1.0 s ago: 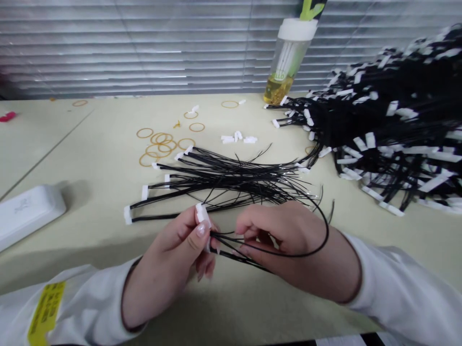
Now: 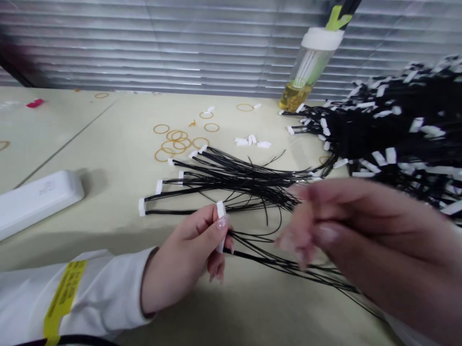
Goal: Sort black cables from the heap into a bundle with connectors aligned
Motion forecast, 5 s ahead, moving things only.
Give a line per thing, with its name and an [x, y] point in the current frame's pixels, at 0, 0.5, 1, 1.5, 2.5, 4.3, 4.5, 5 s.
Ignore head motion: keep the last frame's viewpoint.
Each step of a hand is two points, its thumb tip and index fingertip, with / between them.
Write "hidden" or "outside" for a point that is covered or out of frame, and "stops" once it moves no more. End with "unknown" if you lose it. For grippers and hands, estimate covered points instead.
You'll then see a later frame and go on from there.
black wire harness with white connectors: [254, 250] [257, 264] [257, 265] [256, 266] [258, 278] [261, 263] [259, 265] [259, 269]
left hand: [234, 218]/[228, 233] [235, 229]/[229, 244] [236, 232]/[228, 249] [236, 231]/[229, 248] [239, 238]/[231, 258] [235, 230]/[230, 248] [236, 236]/[230, 256] [236, 241]/[229, 263]
right hand: [303, 216]/[283, 203] [263, 207]/[267, 219] [265, 212]/[269, 225] [264, 219]/[268, 229] [255, 216]/[248, 221] unknown

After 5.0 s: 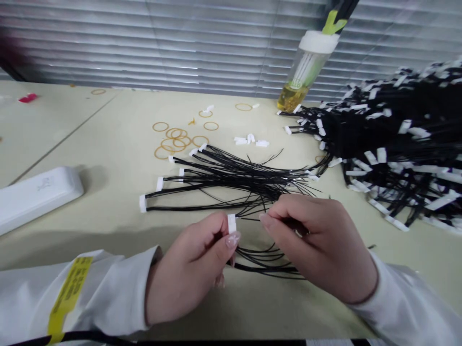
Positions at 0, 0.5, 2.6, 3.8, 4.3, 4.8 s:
black wire harness with white connectors: [260, 260] [263, 273] [245, 232] [254, 258] stops
left hand: [237, 235]/[230, 256] [242, 249]/[237, 272] [225, 204]/[221, 215] [231, 221]/[226, 242] [230, 225]/[227, 244] [232, 226]/[226, 245]
right hand: [268, 218]/[279, 238] [252, 226]/[257, 249] [348, 211]/[348, 133] [272, 204]/[279, 218] [275, 206]/[279, 219] [276, 208]/[277, 220]

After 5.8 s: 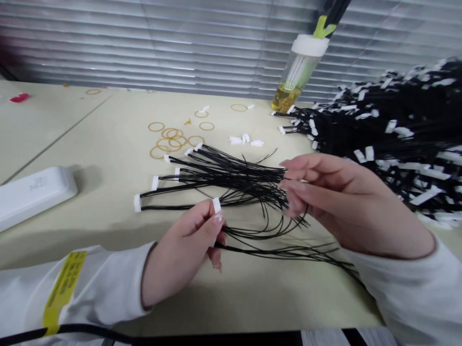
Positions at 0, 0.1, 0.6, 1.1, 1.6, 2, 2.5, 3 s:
black wire harness with white connectors: [251, 243] [250, 241] [240, 233] [250, 241] [253, 249] [254, 250] [254, 254] [253, 263]
left hand: [226, 214]/[223, 228] [225, 212]/[223, 225] [226, 211]/[221, 224] [227, 217]/[224, 233] [232, 225]/[228, 243] [230, 227]/[227, 246] [232, 230]/[228, 250] [236, 239]/[231, 261]
right hand: [295, 188]/[286, 170] [300, 185]/[295, 167] [254, 229]/[259, 238] [384, 162]/[380, 111] [267, 217]/[261, 209] [264, 211]/[274, 230] [261, 216]/[278, 240] [248, 225]/[252, 241]

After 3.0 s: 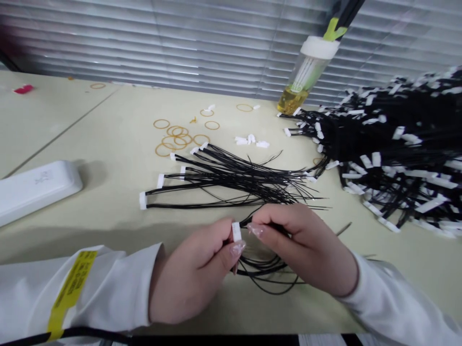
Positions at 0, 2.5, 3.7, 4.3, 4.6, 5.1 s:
black wire harness with white connectors: [261, 266] [287, 258] [261, 243] [257, 247] stops
left hand: [244, 241]/[239, 263] [233, 226]/[232, 240] [230, 208]/[231, 223] [231, 211]/[234, 231] [233, 213]/[234, 233] [234, 215]/[234, 236]
right hand: [256, 227]/[260, 243] [242, 244]/[248, 259] [311, 199]/[319, 148] [269, 224]/[263, 234] stops

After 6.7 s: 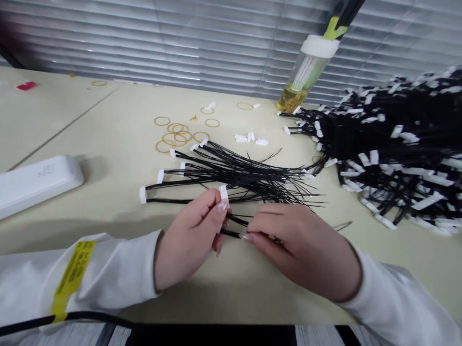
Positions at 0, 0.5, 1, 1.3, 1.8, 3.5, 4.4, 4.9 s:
black wire harness with white connectors: [242, 227] [250, 217] [256, 232] [252, 237] [254, 245] [266, 212] [278, 238] [265, 213]
left hand: [227, 201]/[225, 220] [220, 195]/[222, 211] [226, 204]/[228, 219] [230, 207]/[228, 225] [233, 218]/[229, 236] [228, 190]/[224, 205] [234, 197]/[231, 215] [229, 192]/[227, 205]
right hand: [249, 232]/[255, 244] [306, 198]/[304, 198] [298, 199]/[289, 194] [261, 213]/[263, 224] [250, 215]/[264, 235] unknown

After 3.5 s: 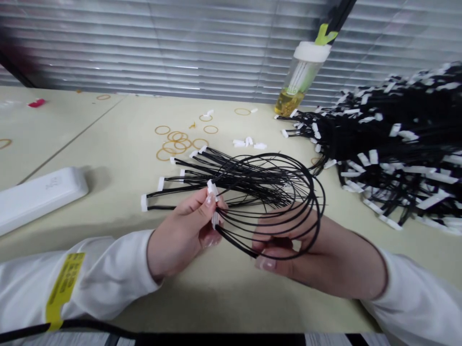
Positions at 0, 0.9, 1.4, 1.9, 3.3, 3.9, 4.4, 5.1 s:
black wire harness with white connectors: [263, 216] [275, 243] [263, 217] [259, 222] [247, 252] [244, 241] [242, 231] [246, 245]
left hand: [225, 196]/[222, 211] [230, 203]/[229, 220] [226, 197]/[225, 211] [227, 196]/[223, 208] [233, 214]/[231, 230] [222, 203]/[224, 217] [220, 199]/[222, 214] [224, 208]/[226, 227]

